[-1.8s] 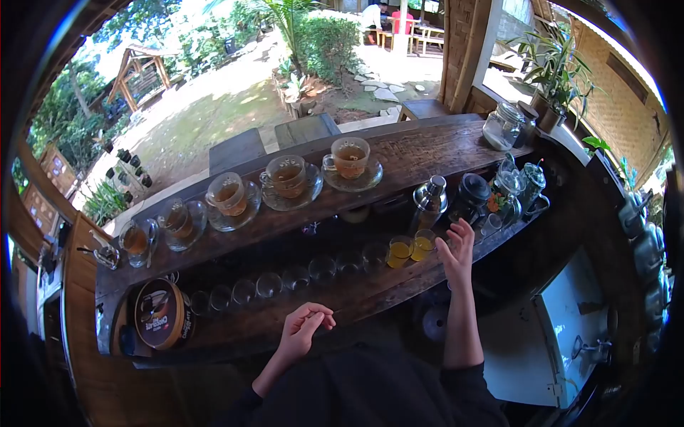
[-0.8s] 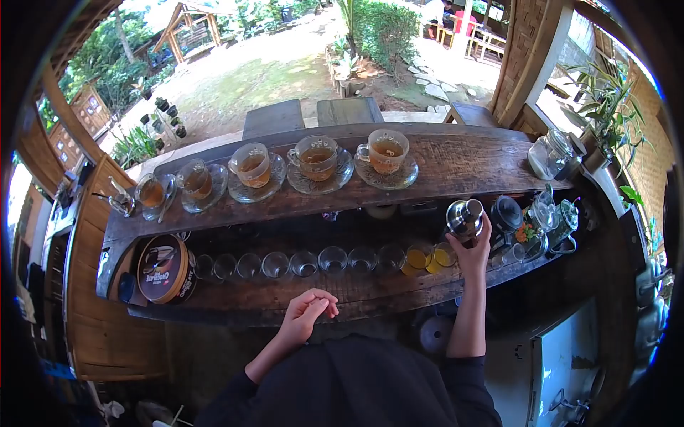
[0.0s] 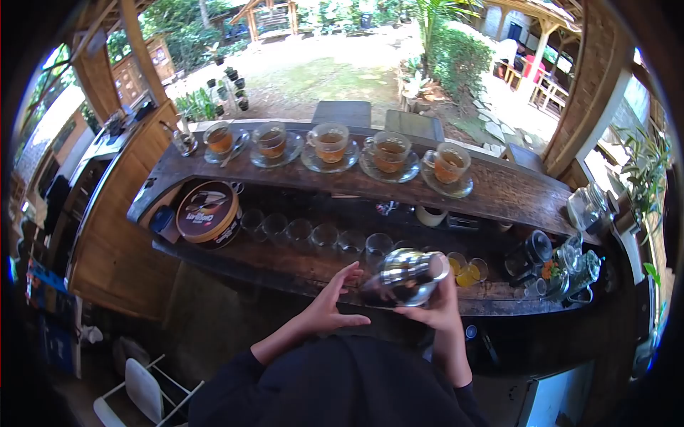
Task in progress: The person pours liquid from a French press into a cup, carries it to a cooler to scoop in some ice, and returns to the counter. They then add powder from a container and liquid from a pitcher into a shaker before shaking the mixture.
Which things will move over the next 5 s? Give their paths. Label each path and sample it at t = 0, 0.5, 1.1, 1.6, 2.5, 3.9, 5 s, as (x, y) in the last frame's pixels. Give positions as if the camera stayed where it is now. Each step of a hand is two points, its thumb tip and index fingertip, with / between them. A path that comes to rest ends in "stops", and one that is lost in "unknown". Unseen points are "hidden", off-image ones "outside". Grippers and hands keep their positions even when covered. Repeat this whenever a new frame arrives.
steel cocktail shaker cup: (383, 288) (269, 281) (222, 263) (216, 266) (242, 267) (245, 265) (268, 270)
domed steel shaker lid: (420, 272) (290, 259) (237, 246) (229, 249) (242, 239) (248, 236) (319, 267)
left hand: (367, 322)/(355, 263) (290, 303)/(280, 253) (236, 288)/(239, 240) (230, 292)/(237, 246) (257, 296)/(261, 243) (254, 293)/(267, 242) (265, 293)/(260, 246)
right hand: (401, 315)/(430, 255) (276, 283)/(296, 225) (237, 243)/(245, 233) (230, 245)/(238, 235) (250, 237)/(261, 226) (240, 265)/(276, 215) (333, 272)/(356, 241)

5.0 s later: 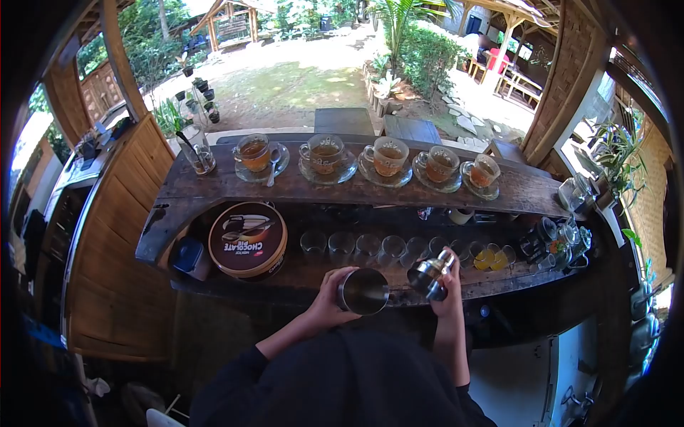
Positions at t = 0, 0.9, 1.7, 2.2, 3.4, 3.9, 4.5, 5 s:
steel cocktail shaker cup: (363, 290) (349, 274) stops
domed steel shaker lid: (430, 275) (399, 284) (403, 285) (402, 285) (402, 284) (388, 283) stops
clear plastic powder container: (199, 268) (199, 268) (197, 268) (196, 283) (295, 280) stops
blue container lid: (187, 254) (187, 254) (187, 257) (188, 270) (293, 280) (291, 276) (253, 288) (257, 297)
small metal spoon: hidden hidden hidden hidden (316, 288) (316, 288) (316, 288) (296, 280)
left hand: (361, 314)/(351, 269) (349, 309)/(315, 263) (204, 272)/(172, 260) (208, 279)/(174, 276) (307, 310)/(267, 284) (292, 281)/(282, 270) (240, 283)/(247, 281) (244, 291)/(256, 284)
right hand: (443, 277)/(445, 247) (385, 298)/(411, 270) (399, 300)/(423, 279) (396, 301)/(421, 280) (406, 301)/(423, 289) (309, 316)/(315, 299) (300, 309)/(309, 283) (289, 309)/(292, 285)

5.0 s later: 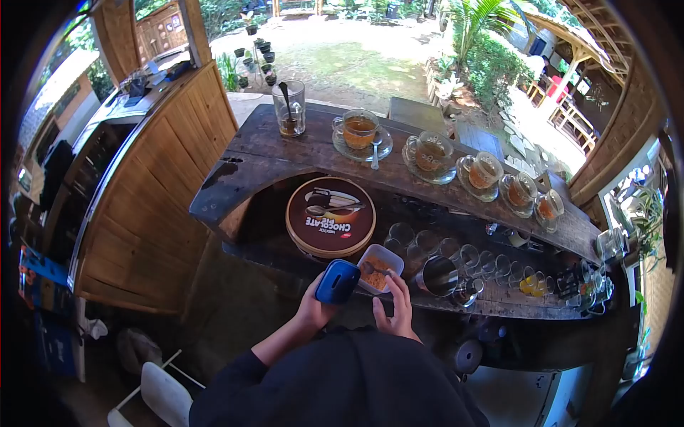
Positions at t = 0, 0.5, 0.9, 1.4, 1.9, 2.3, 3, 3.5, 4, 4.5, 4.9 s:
small metal spoon: (383, 271) (376, 269) (381, 270) (379, 276) (384, 285) (391, 289) (391, 287) (393, 287) stops
right hand: (374, 301)/(388, 278) (374, 273)/(373, 265) (384, 271)/(383, 265) (383, 280)/(382, 273) (396, 291)/(393, 284) (406, 294)/(403, 289) (414, 299)/(411, 295) (415, 299)/(412, 294) (417, 298)/(415, 294) stops

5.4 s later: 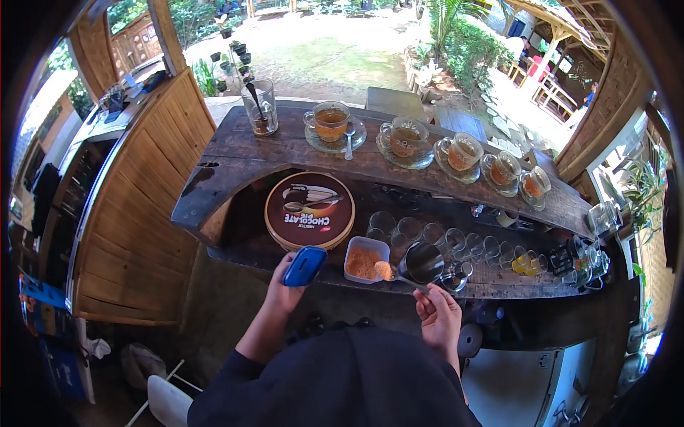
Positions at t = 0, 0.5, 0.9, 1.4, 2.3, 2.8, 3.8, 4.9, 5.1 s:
clear plastic powder container: (367, 260) (367, 260) (367, 260) (367, 260) (367, 260) (368, 273) (371, 267) (340, 284) (285, 276)
blue container lid: (303, 266) (298, 262) (295, 260) (342, 247) (377, 261) (375, 260) (378, 254) (336, 273) (274, 266)
small metal spoon: (403, 280) (435, 271) (439, 268) (371, 267) (393, 281) (393, 281) (397, 275) (364, 291) (304, 271)
left hand: (289, 258)/(301, 252) (282, 254)/(293, 248) (283, 253)/(288, 250) (329, 245)/(334, 237) (370, 261)/(375, 251) (372, 284)/(383, 243) (381, 282)/(389, 253) (341, 299)/(348, 265) (293, 294)/(283, 256)
right hand: (436, 292)/(431, 287) (457, 288)/(456, 281) (461, 288)/(460, 279) (384, 278)/(381, 268) (403, 316)/(399, 307) (406, 314)/(403, 307) (403, 312)/(398, 307) (373, 312)/(369, 309) unknown

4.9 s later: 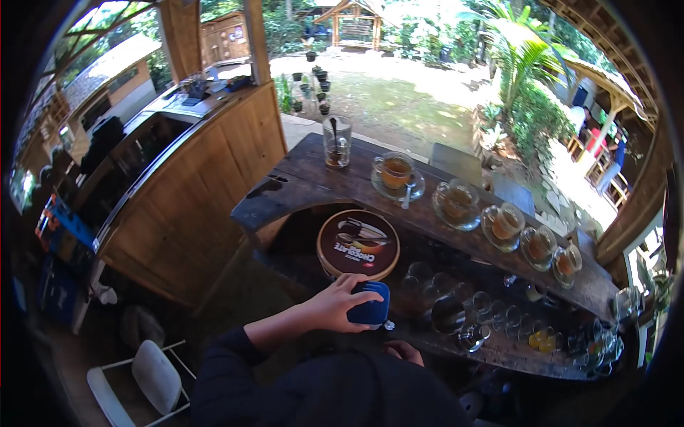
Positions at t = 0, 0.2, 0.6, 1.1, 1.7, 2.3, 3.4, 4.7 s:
steel cocktail shaker cup: (447, 315) (447, 315) (447, 315) (447, 315) (447, 315) (447, 315) (434, 312) (503, 377)
clear plastic powder container: (368, 315) (320, 294) (300, 254) (300, 242) hidden hidden hidden hidden
blue container lid: (369, 303) (317, 281) (298, 245) (305, 233) (313, 240) stops
small metal spoon: (388, 325) (342, 292) (316, 237) (324, 224) hidden hidden hidden hidden
clear plastic jigger: hidden hidden hidden hidden (591, 357) (585, 360) (574, 354) (573, 354)
left hand: (366, 327)/(381, 298) (326, 310)/(328, 275) (307, 258)/(296, 231) (310, 251)/(298, 218) (355, 275)/(347, 259) (448, 335)/(428, 320) (445, 325)/(422, 307) (503, 388)/(497, 372)

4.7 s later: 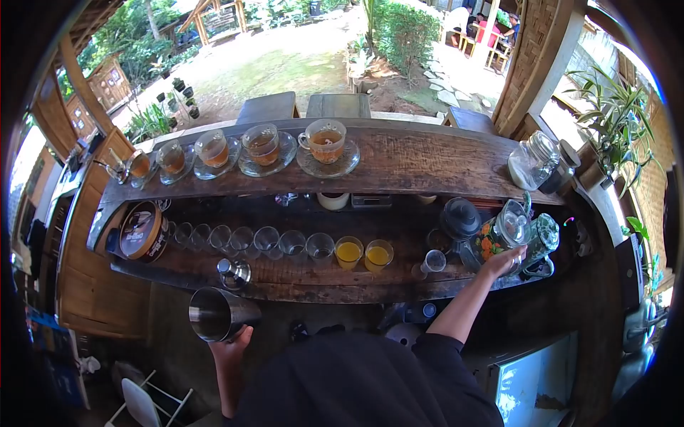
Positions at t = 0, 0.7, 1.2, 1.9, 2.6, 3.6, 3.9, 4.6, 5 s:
steel cocktail shaker cup: (221, 315) (276, 284) (350, 322) (328, 320) (325, 323) (327, 325) (327, 326) (352, 327) (357, 318)
glass pitcher with orange print: (499, 235) (492, 311) (418, 341) (369, 321) (363, 323) (359, 325) (365, 326) (412, 336) (473, 328)
left hand: (248, 331)/(227, 310) (292, 313)/(282, 272) (335, 341)/(352, 289) (317, 340)/(335, 290) (315, 343)/(333, 295) unknown
right hand: (526, 249)/(521, 242) (534, 313)/(532, 293) (456, 353)/(493, 287) (374, 331)/(435, 252) (366, 331)/(419, 258) (361, 329)/(406, 268) (370, 330)/(412, 271) (444, 336)/(454, 291) (519, 330)/(505, 303)

